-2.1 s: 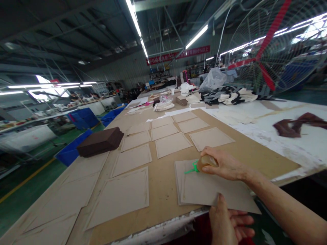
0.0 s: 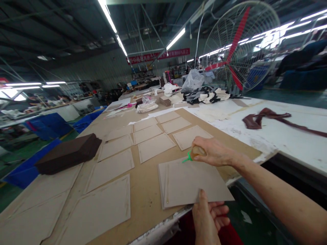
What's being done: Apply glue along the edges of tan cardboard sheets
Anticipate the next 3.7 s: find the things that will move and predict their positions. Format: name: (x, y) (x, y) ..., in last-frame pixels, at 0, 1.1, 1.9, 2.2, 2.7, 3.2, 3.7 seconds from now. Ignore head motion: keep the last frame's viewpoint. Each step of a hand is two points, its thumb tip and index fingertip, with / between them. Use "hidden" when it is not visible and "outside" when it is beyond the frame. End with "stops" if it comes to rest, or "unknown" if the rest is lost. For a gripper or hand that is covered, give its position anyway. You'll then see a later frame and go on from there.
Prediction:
glue bottle with green nozzle: (197, 153) (219, 151) (222, 150) (229, 150) (245, 163) (249, 168) (276, 192)
right hand: (195, 158)/(195, 151) (216, 155)/(215, 148) (219, 156)/(217, 149) (224, 154)/(222, 147) (243, 169)/(238, 160) (247, 175)/(239, 165) (268, 196)/(255, 180)

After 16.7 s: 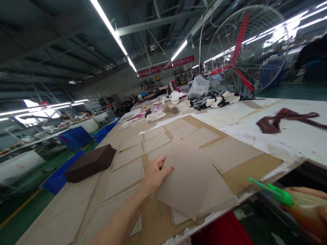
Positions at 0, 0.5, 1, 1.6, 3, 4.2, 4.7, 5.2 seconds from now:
glue bottle with green nozzle: hidden hidden (280, 196) (212, 201) (202, 217) (189, 185) (186, 179) (188, 179)
tan cardboard sheet: (185, 178) (199, 204) (212, 202) (196, 192) (198, 189) (200, 199) (201, 198) (204, 199)
left hand: (174, 168)/(173, 163) (197, 214)/(193, 213) (211, 219)/(225, 225) (203, 213)/(216, 214) (211, 221)/(215, 222) (202, 210)/(220, 219) (202, 212)/(220, 218) (203, 212)/(217, 217)

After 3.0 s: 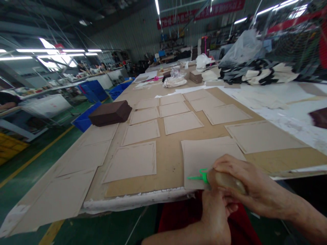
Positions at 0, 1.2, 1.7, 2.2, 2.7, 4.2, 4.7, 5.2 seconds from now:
glue bottle with green nozzle: (224, 181) (211, 152) (209, 147) (211, 146) (209, 140) (240, 139) (236, 139) (255, 140)
tan cardboard sheet: (215, 158) (214, 167) (214, 166) (217, 167) (218, 167) (214, 166) stops
left hand: (223, 185)/(225, 187) (215, 175)/(229, 186) (213, 176)/(228, 185) (213, 176)/(226, 183) (215, 175)/(229, 185) (217, 175)/(228, 185) stops
right hand: (225, 187)/(215, 179) (209, 155)/(205, 149) (208, 151)/(205, 144) (208, 151)/(207, 145) (207, 145)/(208, 138) (237, 144)/(236, 136) (233, 145)/(233, 136) (250, 144)/(249, 136)

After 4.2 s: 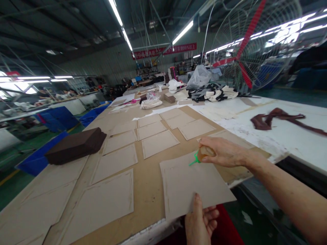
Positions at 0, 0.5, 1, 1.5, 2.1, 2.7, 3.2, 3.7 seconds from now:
glue bottle with green nozzle: (205, 154) (202, 154) (216, 152) (226, 150) (227, 151) (235, 159) (259, 178) (289, 195)
left hand: (196, 193)/(209, 202) (196, 194)/(207, 201) (197, 193)/(209, 203) (198, 194)/(208, 203) (197, 194)/(207, 201) (197, 194)/(204, 198) stops
right hand: (204, 159)/(202, 151) (201, 160)/(200, 152) (214, 157)/(212, 149) (223, 155)/(221, 147) (223, 157)/(221, 149) (233, 166)/(230, 157) (261, 190)/(250, 174) (284, 202)/(269, 182)

